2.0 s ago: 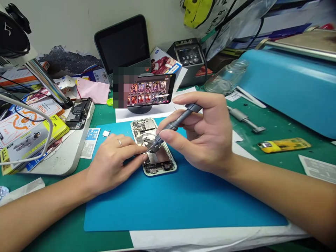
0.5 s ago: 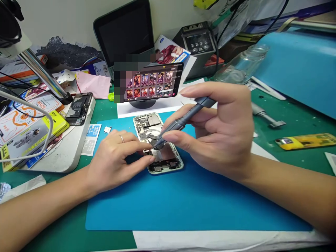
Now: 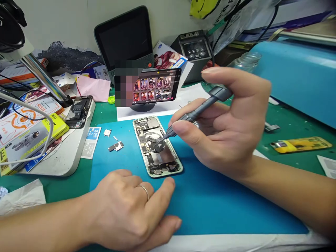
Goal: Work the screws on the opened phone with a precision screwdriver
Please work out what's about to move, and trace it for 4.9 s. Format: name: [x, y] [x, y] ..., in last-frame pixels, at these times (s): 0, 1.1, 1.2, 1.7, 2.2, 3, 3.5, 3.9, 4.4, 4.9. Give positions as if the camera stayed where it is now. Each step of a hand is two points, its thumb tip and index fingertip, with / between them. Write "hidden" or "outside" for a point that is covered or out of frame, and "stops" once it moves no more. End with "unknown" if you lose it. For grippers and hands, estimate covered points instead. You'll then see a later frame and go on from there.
dark grey precision screwdriver: [193, 116] [168, 145] [168, 146] [166, 149] [166, 150] [161, 155] [160, 153] [159, 156] [155, 158] [152, 158]
left hand: [176, 213]/[172, 181] [176, 205]/[160, 173] [175, 204]/[160, 173] [174, 204]/[157, 183] [174, 203]/[154, 188] [175, 202]/[154, 193] [175, 204]/[155, 191] [175, 203]/[154, 195] [174, 203]/[154, 194] [175, 204]/[152, 197]
right hand: [168, 129]/[209, 81] [153, 161]/[151, 131] [153, 161]/[151, 132] [152, 166]/[144, 136] [153, 163]/[142, 142] [157, 171]/[141, 151] [157, 161]/[137, 138] [156, 166]/[133, 140] [160, 162]/[141, 155] [157, 167]/[134, 156]

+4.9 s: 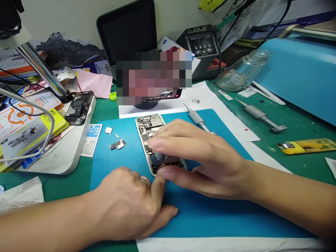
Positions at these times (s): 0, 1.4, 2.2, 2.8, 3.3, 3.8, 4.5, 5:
dark grey precision screwdriver: [159, 157] [163, 157] [177, 116] stops
silver precision screwdriver: [197, 118] [197, 118] [205, 128] [208, 130] [202, 103] [238, 115] [178, 160] [184, 141]
left hand: [180, 205]/[155, 197] [179, 203]/[156, 195] [172, 200]/[166, 168] [170, 199]/[165, 169] [168, 199]/[165, 168] [169, 198]/[165, 168] [182, 227]/[182, 198] [155, 177]/[158, 187]
right hand: [163, 166]/[142, 154] [161, 160]/[143, 157] [179, 113]/[166, 114] [188, 110]/[189, 111] [200, 93]/[199, 103] [189, 125]/[203, 111] [153, 175]/[157, 164] [159, 159]/[164, 148]

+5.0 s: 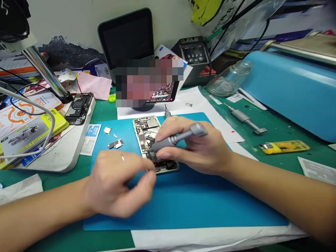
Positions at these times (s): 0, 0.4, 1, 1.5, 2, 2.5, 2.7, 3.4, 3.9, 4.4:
silver precision screwdriver: [176, 139] [204, 109] [190, 118] [187, 124] [187, 125] [187, 125] [187, 126] [187, 127] [191, 125] [173, 146]
left hand: [150, 172]/[153, 181] [143, 149]/[145, 137] [151, 153]/[153, 147] [151, 154]/[156, 155] [151, 154]/[156, 155] [151, 154]/[157, 155] [152, 154]/[158, 155] [152, 155]/[160, 158] [140, 150]/[145, 148] [147, 157]/[142, 159]
right hand: [154, 155]/[158, 146] [171, 133]/[223, 71] [167, 135]/[218, 83] [164, 146]/[204, 95] [163, 146]/[205, 94] [163, 146]/[206, 95] [164, 145]/[203, 96] [163, 147]/[203, 99] [168, 140]/[190, 102] [159, 158]/[151, 134]

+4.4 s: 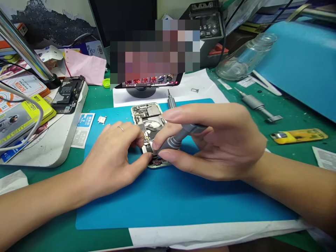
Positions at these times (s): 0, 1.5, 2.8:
silver precision screwdriver: [180, 137] [175, 151] [171, 152]
left hand: [145, 150]/[139, 152] [147, 150]/[142, 154] [146, 143]/[136, 152]

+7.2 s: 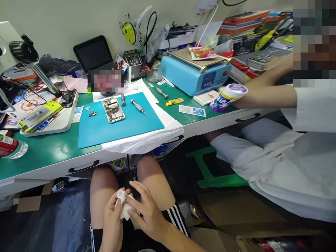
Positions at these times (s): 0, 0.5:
white tissue: [125, 204] [120, 209]
right hand: [133, 209]/[125, 196] [126, 201]/[117, 200]

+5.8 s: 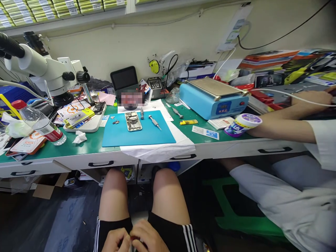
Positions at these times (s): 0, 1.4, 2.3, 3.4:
red foil snack packet: hidden hidden [133, 237] [141, 210]
right hand: [135, 246]/[132, 234] [133, 243]/outside unknown

